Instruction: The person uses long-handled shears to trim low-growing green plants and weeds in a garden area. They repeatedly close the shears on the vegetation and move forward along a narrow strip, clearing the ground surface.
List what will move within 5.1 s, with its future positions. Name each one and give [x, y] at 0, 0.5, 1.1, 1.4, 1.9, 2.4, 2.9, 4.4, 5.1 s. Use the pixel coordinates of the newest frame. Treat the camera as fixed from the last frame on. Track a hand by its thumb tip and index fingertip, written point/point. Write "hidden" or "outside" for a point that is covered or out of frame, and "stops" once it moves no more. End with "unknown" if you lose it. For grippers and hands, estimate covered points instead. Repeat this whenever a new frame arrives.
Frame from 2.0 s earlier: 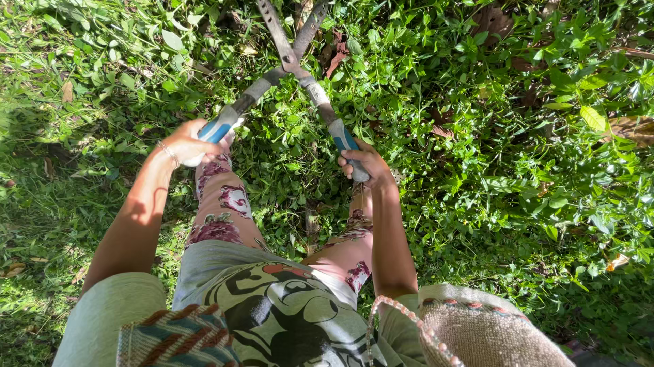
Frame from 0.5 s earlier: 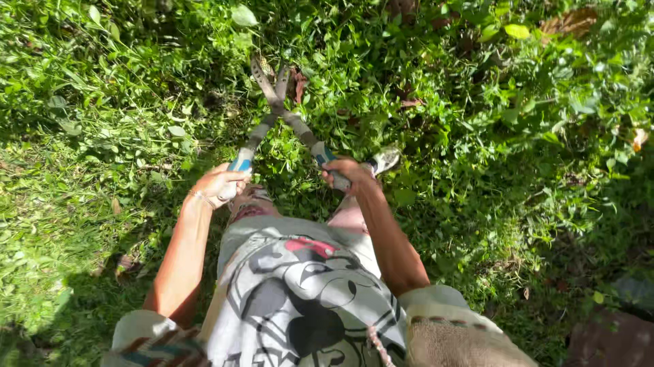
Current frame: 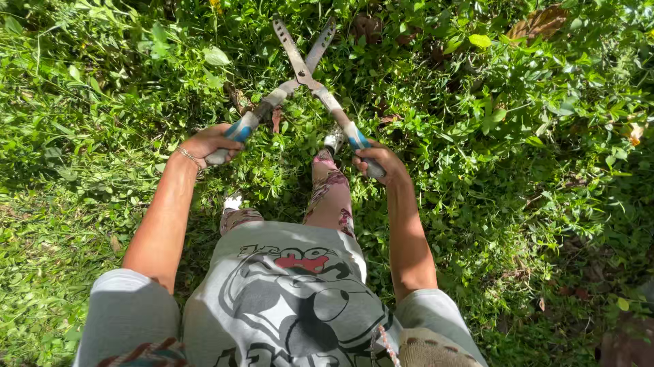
hedge shears with blue and grey handles: [302, 77] [368, 39] outside outside outside outside outside outside outside
left hand: [243, 150]/[244, 138] [333, 128]/[323, 117] [351, 28]/[338, 28] [319, 76]/[309, 67] [334, 38]/[326, 36] [347, 18]/[331, 14] outside [287, 78]/[282, 75] [295, 77]/[286, 66]
right hand: [359, 155]/[356, 146] [428, 105]/[418, 95] [372, 30]/[368, 30] [442, 18]/[425, 18] outside outside outside [365, 13]/[356, 18] [383, 9]/[373, 11]

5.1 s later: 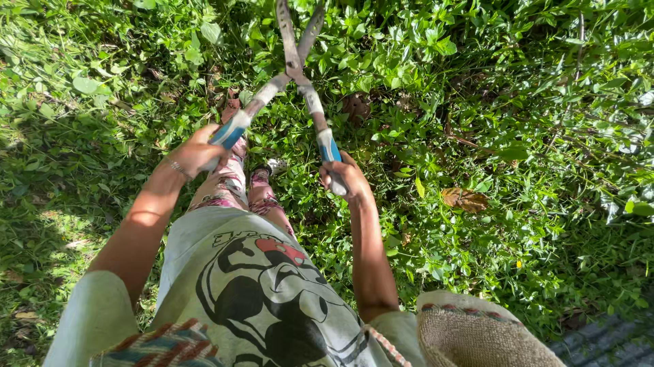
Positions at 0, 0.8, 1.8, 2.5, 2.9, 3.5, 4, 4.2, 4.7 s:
hedge shears with blue and grey handles: [294, 70] [319, 113] [403, 105] [398, 124] [380, 157] [388, 147] [384, 111] [359, 145] [366, 102]
left hand: [229, 155]/[232, 137] [233, 178]/[236, 153] [359, 146]/[353, 124] [350, 163]/[345, 162] [288, 176]/[285, 169] [296, 169]/[296, 162] [329, 164]/[323, 154] [282, 196]/[277, 192] [320, 159]/[314, 156]
right hand: [328, 162]/[326, 151] [343, 208]/[346, 192] [379, 157]/[376, 156] [370, 179]/[369, 177] [389, 235]/[384, 224] [396, 228]/[391, 219] [365, 177]/[367, 170] [361, 233]/[362, 221] [353, 176]/[355, 167]

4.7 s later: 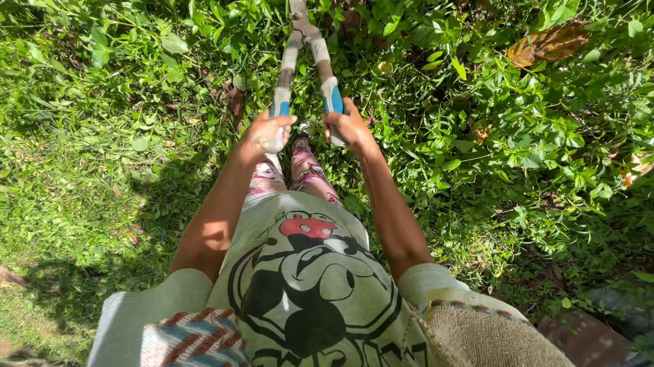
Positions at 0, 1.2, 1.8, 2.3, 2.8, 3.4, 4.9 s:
hedge shears with blue and grey handles: [300, 22] [277, 59] [255, 88] [267, 101] [287, 78] [408, 101] [419, 105]
left hand: [294, 116]/[290, 115] [259, 138]/[260, 133] [222, 174]/[218, 169] [216, 179]/[214, 172] [265, 153]/[261, 153] [364, 167]/[357, 161] [354, 159]/[346, 154]
right hand: [327, 117]/[331, 104] [321, 121]/[321, 113] [315, 134]/[313, 129] [340, 150]/[337, 141] [321, 145]/[321, 143] [381, 177]/[384, 176] [397, 181]/[393, 182]

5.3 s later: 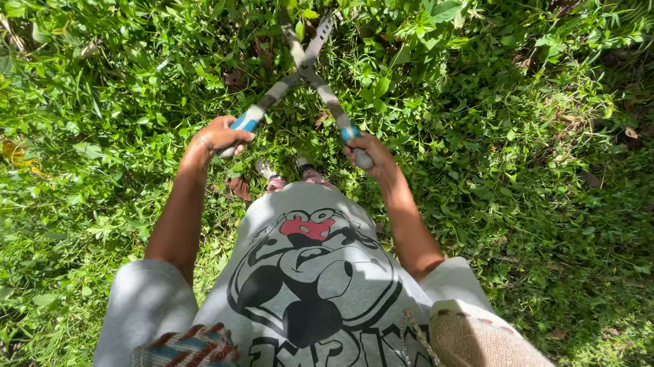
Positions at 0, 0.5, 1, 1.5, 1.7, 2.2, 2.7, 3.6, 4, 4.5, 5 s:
hedge shears with blue and grey handles: [305, 69] [306, 89] [287, 56] [292, 69] [306, 121] [352, 105] [369, 73] [418, 91] [438, 95] [458, 118] [486, 95]
left hand: [256, 133]/[251, 126] [235, 158]/[233, 151] [267, 130]/[257, 128] [278, 133]/[273, 137] [258, 178]/[251, 182] [321, 159]/[316, 162] [295, 118]/[294, 111] [366, 156]/[360, 139] [352, 134]/[350, 116] [352, 148]/[354, 128] [410, 152]/[407, 126]
right hand: [346, 140]/[345, 136] [365, 166]/[364, 162] [314, 136]/[315, 132] [299, 138]/[302, 136] [333, 189]/[334, 183] [344, 174]/[346, 172] [375, 151]/[374, 146] [406, 170]/[408, 163] [436, 182]/[434, 177] [465, 211]/[459, 201] [466, 175]/[464, 166]

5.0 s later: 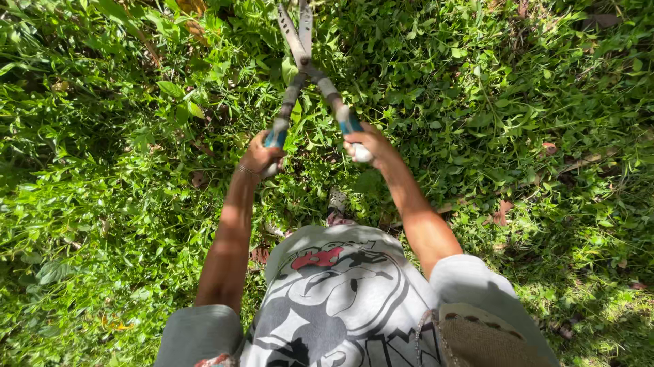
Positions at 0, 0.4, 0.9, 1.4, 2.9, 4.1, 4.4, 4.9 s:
hedge shears with blue and grey handles: [305, 64] [301, 67] [305, 79] [311, 93] [330, 149] [333, 173] [346, 174] [348, 148]
left hand: [289, 154]/[279, 133] [281, 146]/[273, 140] [261, 163]/[257, 144] [263, 175]/[260, 154] [281, 227]/[278, 213] [310, 221]/[312, 219] [285, 225]/[289, 211] [313, 197]/[310, 189]
right hand: [344, 139]/[345, 131] [340, 130]/[341, 126] [370, 140]/[367, 135] [375, 149]/[374, 145] [391, 214]/[388, 199] [344, 221]/[342, 221] [389, 232]/[387, 228] [364, 204]/[363, 203]

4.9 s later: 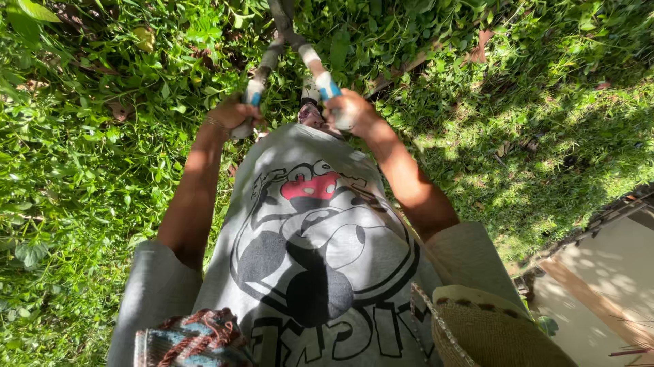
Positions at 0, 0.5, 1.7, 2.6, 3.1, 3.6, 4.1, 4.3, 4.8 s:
hedge shears with blue and grey handles: [285, 33] [304, 15] [327, 75] [326, 52] [319, 22] [358, 26] [380, 12] [385, 59] outside
left hand: [263, 115]/[257, 103] [291, 68]/[289, 75] [283, 117]/[280, 107] [293, 123]/[289, 113] [305, 99]/[305, 98] [280, 88]/[281, 74] [299, 82]/[296, 72] [285, 122]/[281, 112] [372, 101]/[377, 32]
right hand: [328, 108]/[326, 106] [330, 85]/[327, 88] [361, 129]/[358, 132] [344, 121]/[344, 123] [350, 90]/[348, 88] [421, 103]/[415, 98] [426, 91]/[418, 86] [461, 130]/[450, 125] [602, 147]/[594, 114]

